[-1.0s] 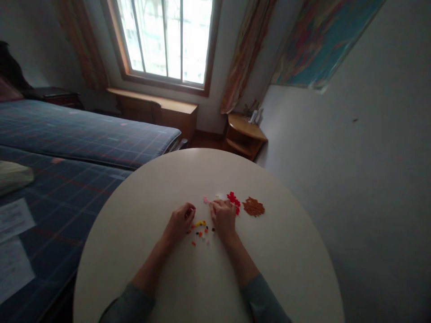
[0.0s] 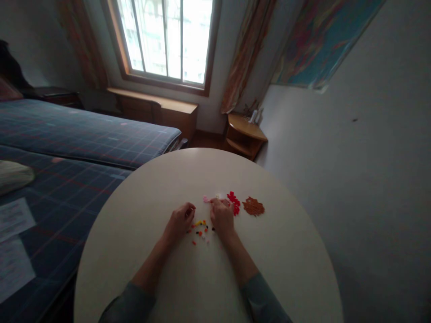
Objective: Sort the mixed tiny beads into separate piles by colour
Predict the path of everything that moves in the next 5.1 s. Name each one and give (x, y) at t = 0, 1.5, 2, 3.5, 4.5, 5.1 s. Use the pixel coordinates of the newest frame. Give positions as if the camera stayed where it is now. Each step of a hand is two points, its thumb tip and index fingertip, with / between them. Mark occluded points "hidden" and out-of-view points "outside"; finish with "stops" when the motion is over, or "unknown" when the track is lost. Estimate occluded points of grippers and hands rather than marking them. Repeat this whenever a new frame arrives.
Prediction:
pink bead: (208, 242) (209, 241) (209, 241) (208, 207) (206, 204) hidden
right hand: (214, 207)/(209, 203) (211, 241)/(209, 241) (212, 240)/(209, 240) (209, 208)/(209, 208) (209, 209)/(204, 206) (216, 210)/(208, 203)

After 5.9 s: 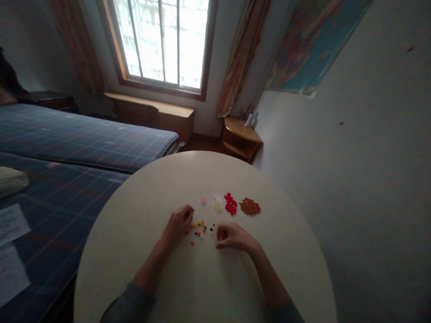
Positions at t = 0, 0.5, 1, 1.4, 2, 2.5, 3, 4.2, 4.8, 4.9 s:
pink bead: hidden (218, 247) (215, 237) (210, 211) (206, 207) (206, 206) (205, 205) hidden hidden hidden
left hand: (191, 213)/(194, 214) (191, 213)/(194, 214) (191, 213)/(193, 214) (191, 213)/(194, 214) (191, 213)/(194, 214) (191, 214)/(194, 214) (191, 213)/(194, 214) (187, 231)/(188, 233) (188, 223)/(189, 225) (188, 223)/(188, 224)
right hand: (218, 248)/(219, 242) (221, 248)/(220, 245) (218, 237)/(217, 237) (212, 211)/(211, 212) (209, 209)/(207, 209) (209, 211)/(204, 209) (209, 210)/(203, 206) (218, 224)/(213, 221) stops

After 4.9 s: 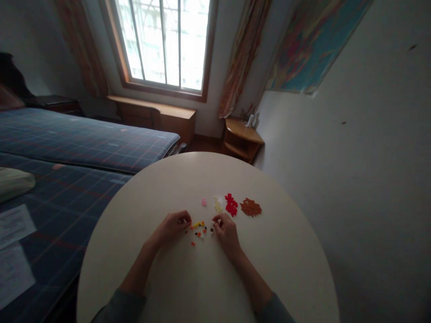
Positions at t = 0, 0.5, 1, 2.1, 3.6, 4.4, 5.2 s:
orange bead: (190, 223) (187, 209) (192, 201) stops
orange bead: hidden (203, 222) (203, 222) (203, 222) (203, 221) (199, 216) (196, 209)
left hand: (188, 223)/(189, 224) (186, 209)/(188, 210) (190, 202)/(192, 203) (187, 204)/(187, 207) (189, 222)/(190, 225) stops
right hand: (218, 225)/(213, 222) (218, 225)/(213, 223) (218, 226)/(212, 223) (213, 224)/(208, 223) (204, 222)/(201, 221) (201, 217)/(199, 216) (199, 212)/(198, 215)

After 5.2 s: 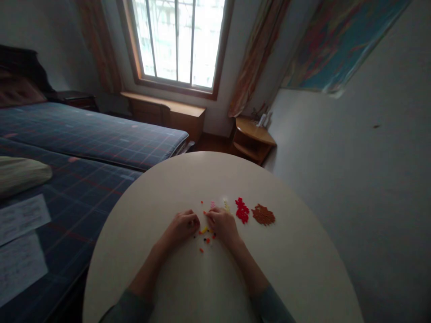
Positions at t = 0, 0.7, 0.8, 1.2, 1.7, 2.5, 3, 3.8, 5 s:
orange bead: (205, 213) (201, 208) (201, 208) (202, 205) (202, 204) (202, 204) (202, 204) (202, 204) hidden
orange bead: (200, 232) (200, 232) (200, 232) (200, 232) (200, 232) (200, 232) (199, 232) (200, 209) (201, 208)
left hand: (196, 225)/(198, 227) (196, 224)/(198, 227) (196, 224)/(198, 228) (196, 224)/(198, 227) (196, 225)/(198, 228) (198, 226)/(198, 228) (199, 232)/(199, 232) (198, 210)/(199, 210) (192, 203)/(190, 209)
right hand: (208, 216)/(207, 219) (205, 213)/(201, 212) (204, 214)/(200, 213) (204, 213)/(201, 213) (204, 211)/(200, 210) (226, 226)/(221, 224) (226, 227)/(220, 224) (225, 227)/(219, 223) (205, 217)/(199, 212)

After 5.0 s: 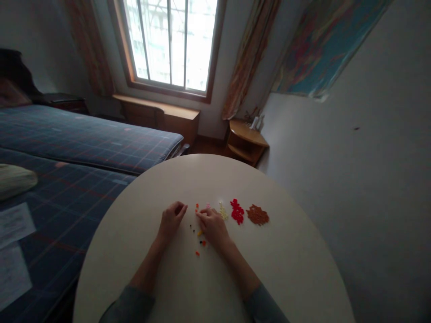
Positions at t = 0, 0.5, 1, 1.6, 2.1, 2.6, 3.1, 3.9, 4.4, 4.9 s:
orange bead: hidden hidden hidden (209, 235) (209, 237) (210, 235) (208, 217) (200, 211) (199, 209) (199, 207)
left hand: (187, 206)/(185, 212) (188, 207)/(186, 212) (189, 209)/(187, 214) (191, 214)/(189, 219) stops
right hand: (201, 219)/(195, 215) (199, 215)/(195, 213) (205, 218)/(198, 213) (211, 238)/(210, 236) (210, 239)/(209, 238) (212, 236)/(210, 235) (211, 218)/(209, 216) (204, 212)/(201, 213) (202, 213)/(198, 213) (202, 212)/(196, 210)

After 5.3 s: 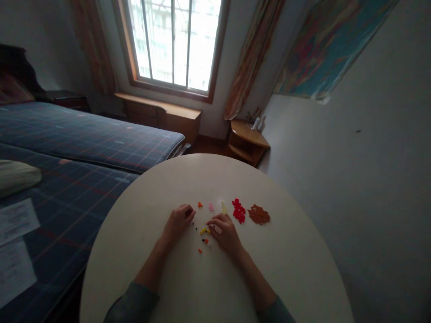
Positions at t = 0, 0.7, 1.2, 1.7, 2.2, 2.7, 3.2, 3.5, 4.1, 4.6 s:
orange bead: (206, 241) (205, 241) (206, 239) (205, 217) (203, 214) (202, 212) (200, 209) (200, 208) hidden hidden
right hand: (210, 226)/(206, 226) (207, 244)/(209, 238) (208, 239)/(208, 235) (208, 216)/(206, 214) (205, 213)/(204, 213) (205, 218)/(201, 217) (202, 215)/(198, 214) (202, 214)/(198, 212) (206, 229)/(202, 230) (209, 241)/(206, 241)

